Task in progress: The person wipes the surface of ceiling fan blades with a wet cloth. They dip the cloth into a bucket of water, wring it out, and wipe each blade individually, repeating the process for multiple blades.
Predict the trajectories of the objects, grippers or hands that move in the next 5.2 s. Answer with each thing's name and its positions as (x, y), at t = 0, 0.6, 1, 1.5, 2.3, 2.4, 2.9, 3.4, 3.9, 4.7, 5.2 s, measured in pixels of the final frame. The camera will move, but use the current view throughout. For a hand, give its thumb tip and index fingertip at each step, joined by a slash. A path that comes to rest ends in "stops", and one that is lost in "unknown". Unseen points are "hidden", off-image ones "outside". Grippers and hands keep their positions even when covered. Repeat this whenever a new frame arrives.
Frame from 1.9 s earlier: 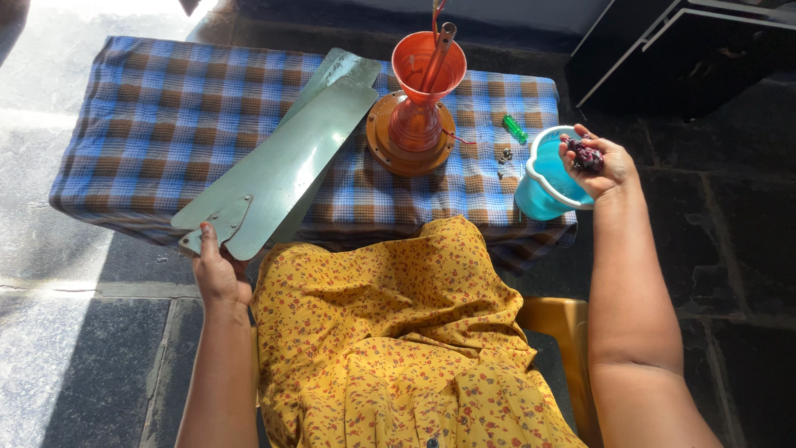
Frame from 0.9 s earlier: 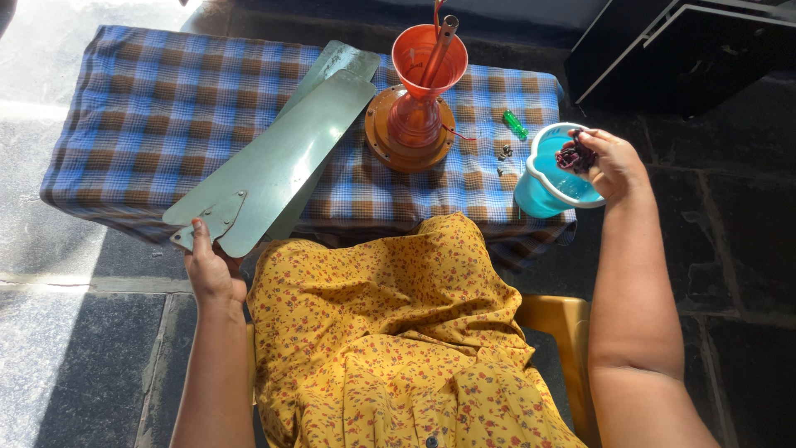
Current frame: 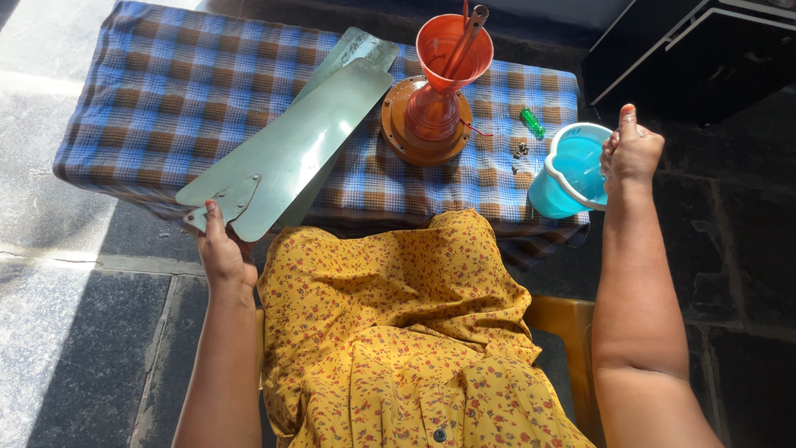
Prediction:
dark maroon cloth: (608, 154) (627, 140) (508, 150) (230, 196) (252, 179) (242, 191) (270, 152) (275, 160) (259, 161) (225, 189) (241, 163)
pale green fan blade: (294, 149) (282, 152) (288, 158) (292, 145) (311, 146) (310, 146) (291, 147) (289, 147) (289, 139) (289, 143) (282, 148)
left hand: (208, 202)/(219, 193) (203, 207)/(216, 198) (212, 211)/(230, 204) (231, 217)/(210, 202) (238, 211)/(235, 207) (242, 210)/(237, 205) (227, 208)/(222, 213) (191, 214)/(135, 205) (182, 216)/(189, 205) (148, 235)/(197, 210) (154, 220)/(179, 213)
right hand: (631, 102)/(615, 140) (602, 142)/(605, 140) (523, 151)/(511, 118) (234, 185)/(221, 169) (263, 164)/(268, 160) (256, 175)/(258, 172) (311, 96)/(314, 101) (236, 212)/(212, 189) (218, 210)/(198, 191) (203, 249)/(172, 227) (265, 176)/(242, 149)

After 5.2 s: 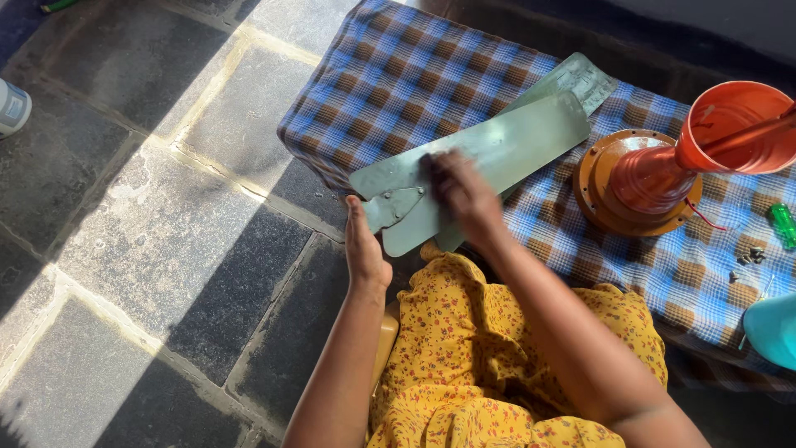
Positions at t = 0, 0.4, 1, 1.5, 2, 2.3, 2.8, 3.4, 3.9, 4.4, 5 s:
dark maroon cloth: (432, 167) (446, 166) (400, 156) (423, 164) (551, 100) (532, 108) (523, 134) (534, 118) (339, 220) (463, 134) (464, 179)
pale green fan blade: (475, 163) (454, 153) (464, 158) (455, 166) (441, 172) (429, 172) (436, 181) (441, 177) (448, 171) (457, 176) (454, 173)
left hand: (350, 201)/(361, 193) (339, 203)/(350, 190) (339, 206)/(356, 192) (349, 199)/(345, 196) (348, 200)/(350, 190) (340, 201)/(342, 194) (341, 207)/(342, 193) (333, 200)/(353, 206) (304, 219)/(343, 200) (354, 209)/(365, 228) (321, 203)/(343, 191)
right hand: (449, 186)/(438, 153) (462, 177)/(455, 176) (418, 177)/(394, 159) (442, 184)/(428, 162) (562, 112)/(553, 92) (534, 125)/(535, 106) (509, 145)/(526, 124) (521, 119)/(514, 103) (368, 251)/(347, 237) (454, 164)/(453, 129) (464, 195)/(466, 186)

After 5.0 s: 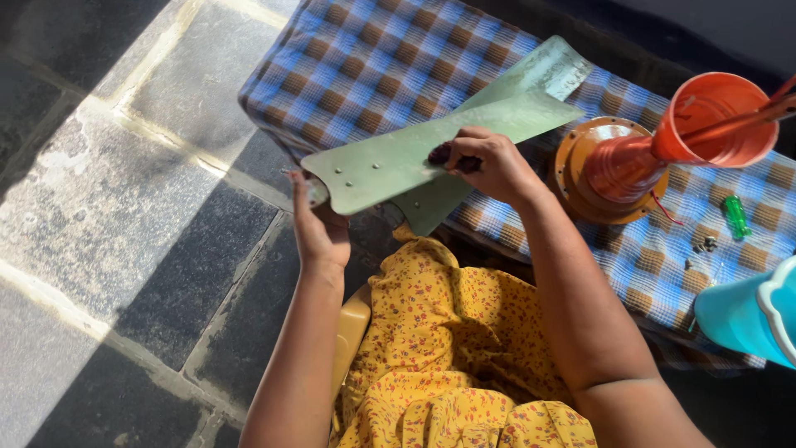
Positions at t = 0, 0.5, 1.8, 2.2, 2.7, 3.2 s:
dark maroon cloth: (450, 157) (403, 131) (365, 139) (338, 147) (405, 140) (340, 147)
left hand: (297, 176)/(321, 163) (308, 179)/(334, 158) (289, 195)/(319, 183) (294, 193)/(335, 162) (315, 180)/(327, 164) (314, 179)/(329, 163)
right hand: (449, 173)/(452, 164) (402, 143)/(394, 120) (376, 166)/(362, 148) (333, 197)/(316, 175) (417, 166)/(402, 148) (359, 180)/(337, 161)

